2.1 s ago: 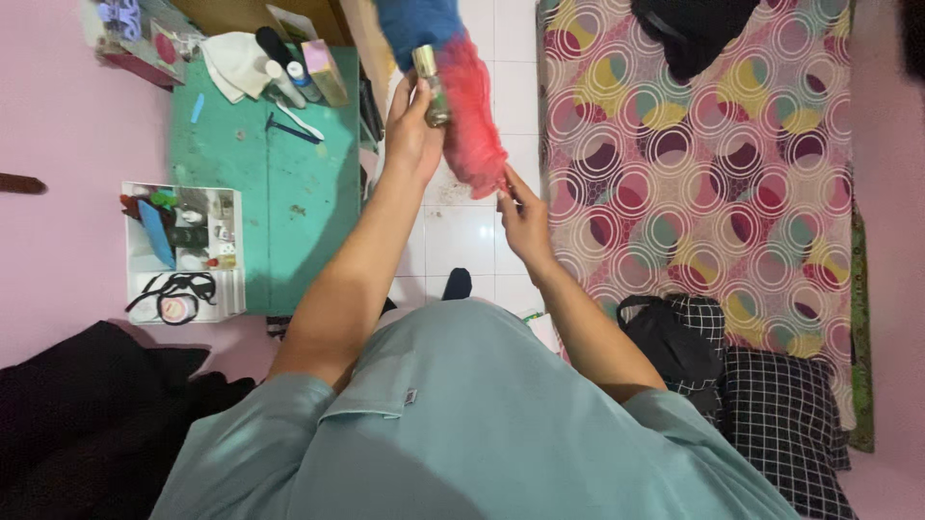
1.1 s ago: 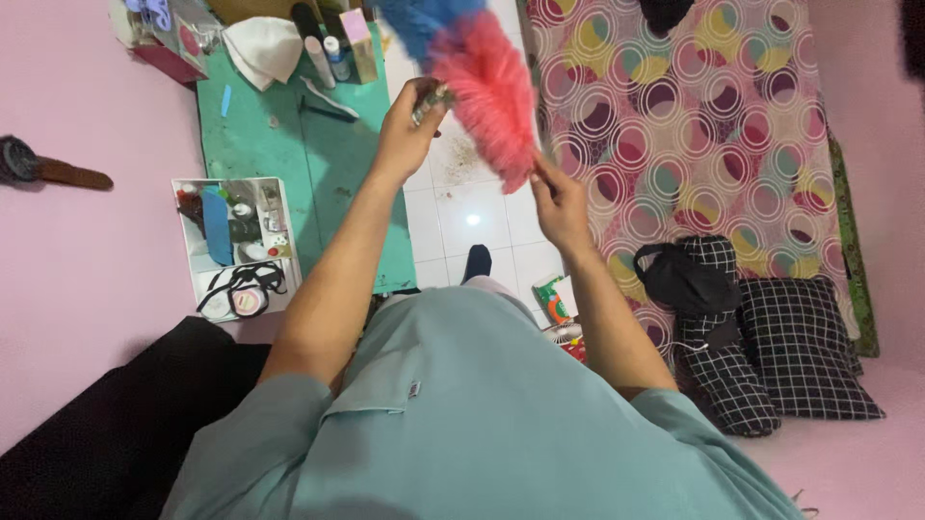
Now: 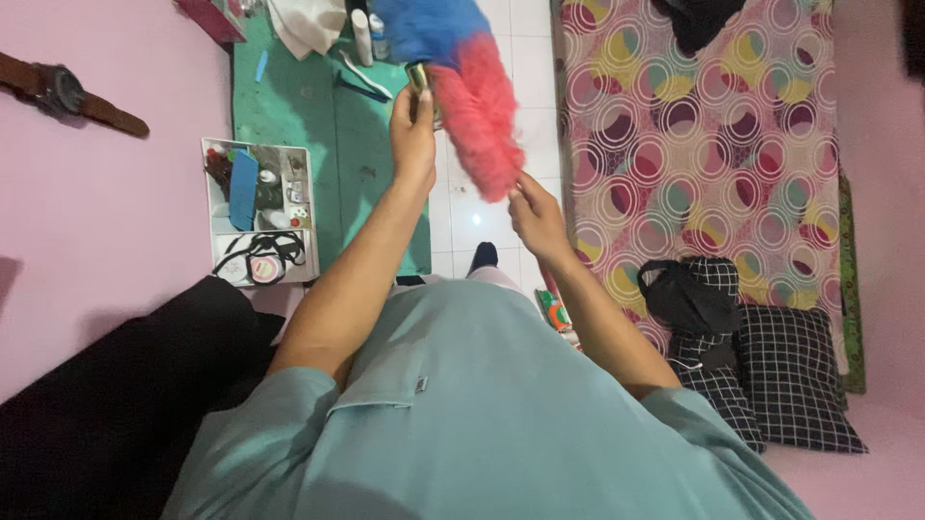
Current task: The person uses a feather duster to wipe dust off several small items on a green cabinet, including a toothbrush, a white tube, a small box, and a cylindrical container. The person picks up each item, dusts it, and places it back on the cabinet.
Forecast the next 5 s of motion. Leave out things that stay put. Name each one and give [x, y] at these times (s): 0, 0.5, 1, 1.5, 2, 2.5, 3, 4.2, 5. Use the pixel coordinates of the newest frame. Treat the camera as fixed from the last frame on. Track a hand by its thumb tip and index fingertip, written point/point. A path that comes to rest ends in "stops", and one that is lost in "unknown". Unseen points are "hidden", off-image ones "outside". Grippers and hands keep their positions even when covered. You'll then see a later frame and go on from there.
pink, blue and tan feather duster: [465, 79] [479, 91] [491, 85] [474, 91] [460, 101] [454, 103] [440, 55] outside outside
small glass bottle with gold-green cap: [421, 87] [420, 90] [436, 82] [427, 96] [422, 106] [424, 96] [395, 76] [409, 10] outside
left hand: [426, 94]/[424, 83] [422, 93]/[418, 85] [435, 88]/[434, 80] [433, 94]/[434, 81] [432, 103]/[430, 90] [417, 98]/[413, 85] [404, 81]/[398, 64] [424, 17]/outside [406, 7]/outside
right hand: [511, 195]/[503, 185] [532, 199]/[526, 185] [520, 195]/[511, 179] [520, 197]/[511, 183] [501, 195]/[497, 175] [512, 194]/[505, 182] [510, 148]/[501, 135] [517, 67]/[519, 79] [503, 69]/[508, 78]

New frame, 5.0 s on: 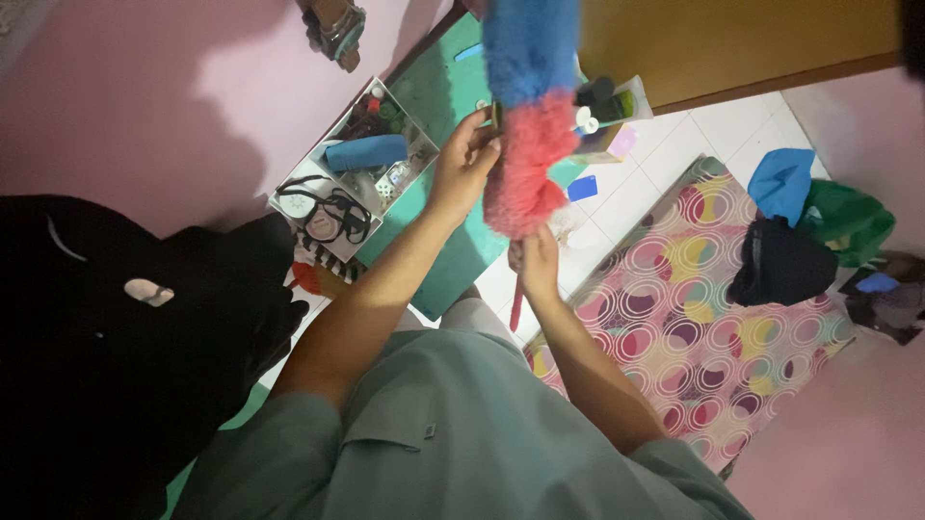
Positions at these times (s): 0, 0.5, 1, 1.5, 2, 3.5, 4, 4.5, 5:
pink, blue and tan feather duster: [535, 113] [556, 108] [571, 112] [529, 130] [515, 136] [505, 180] [476, 176] [450, 126] [511, 178]
small glass bottle with gold-green cap: [496, 124] [505, 124] [494, 122] [485, 114] [480, 124] [428, 162] [432, 165] [424, 152] [420, 128]
left hand: [499, 140]/[495, 106] [500, 140]/[495, 105] [493, 136]/[488, 105] [487, 130]/[479, 101] [485, 143]/[482, 114] [427, 182]/[421, 165] [428, 185]/[423, 163] [420, 168]/[414, 149] [413, 145]/[406, 123]
right hand: [528, 232]/[526, 241] [535, 225]/[531, 234] [542, 227]/[541, 234] [534, 239]/[533, 247] [520, 244]/[518, 253] [536, 259]/[536, 256] [515, 259]/[516, 251] [488, 193]/[489, 189] [543, 261]/[544, 258]

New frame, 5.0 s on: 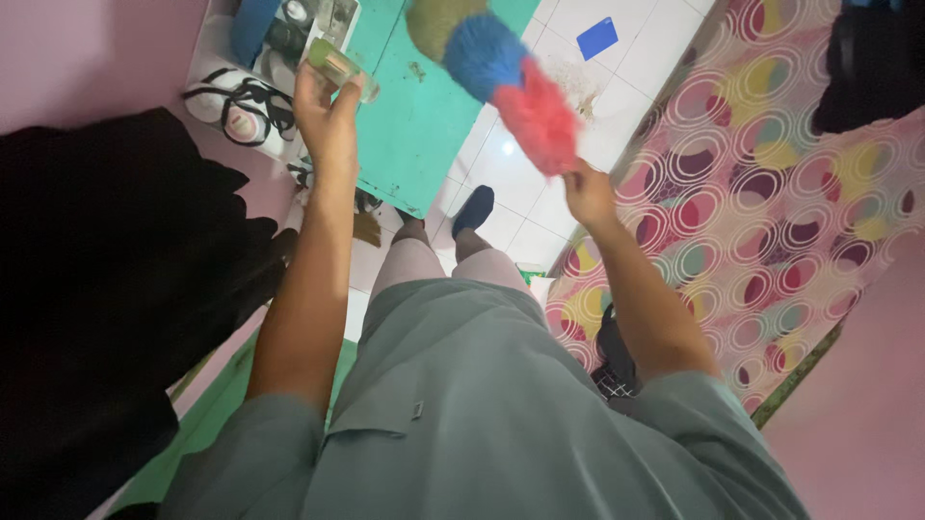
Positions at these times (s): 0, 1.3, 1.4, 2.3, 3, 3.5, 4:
pink, blue and tan feather duster: [506, 79] [450, 15] [469, 5] outside [509, 96] [635, 44] outside
small glass bottle with gold-green cap: [341, 69] [349, 5] outside hidden outside stops
left hand: [358, 84]/[340, 58] [373, 31]/outside [365, 3]/outside outside outside outside outside
right hand: [564, 175]/[565, 170] [517, 110]/[515, 111] [527, 114]/[524, 119] [505, 118]/[501, 124] [590, 165]/[591, 147] [602, 145]/[603, 133] [545, 78]/[551, 67]

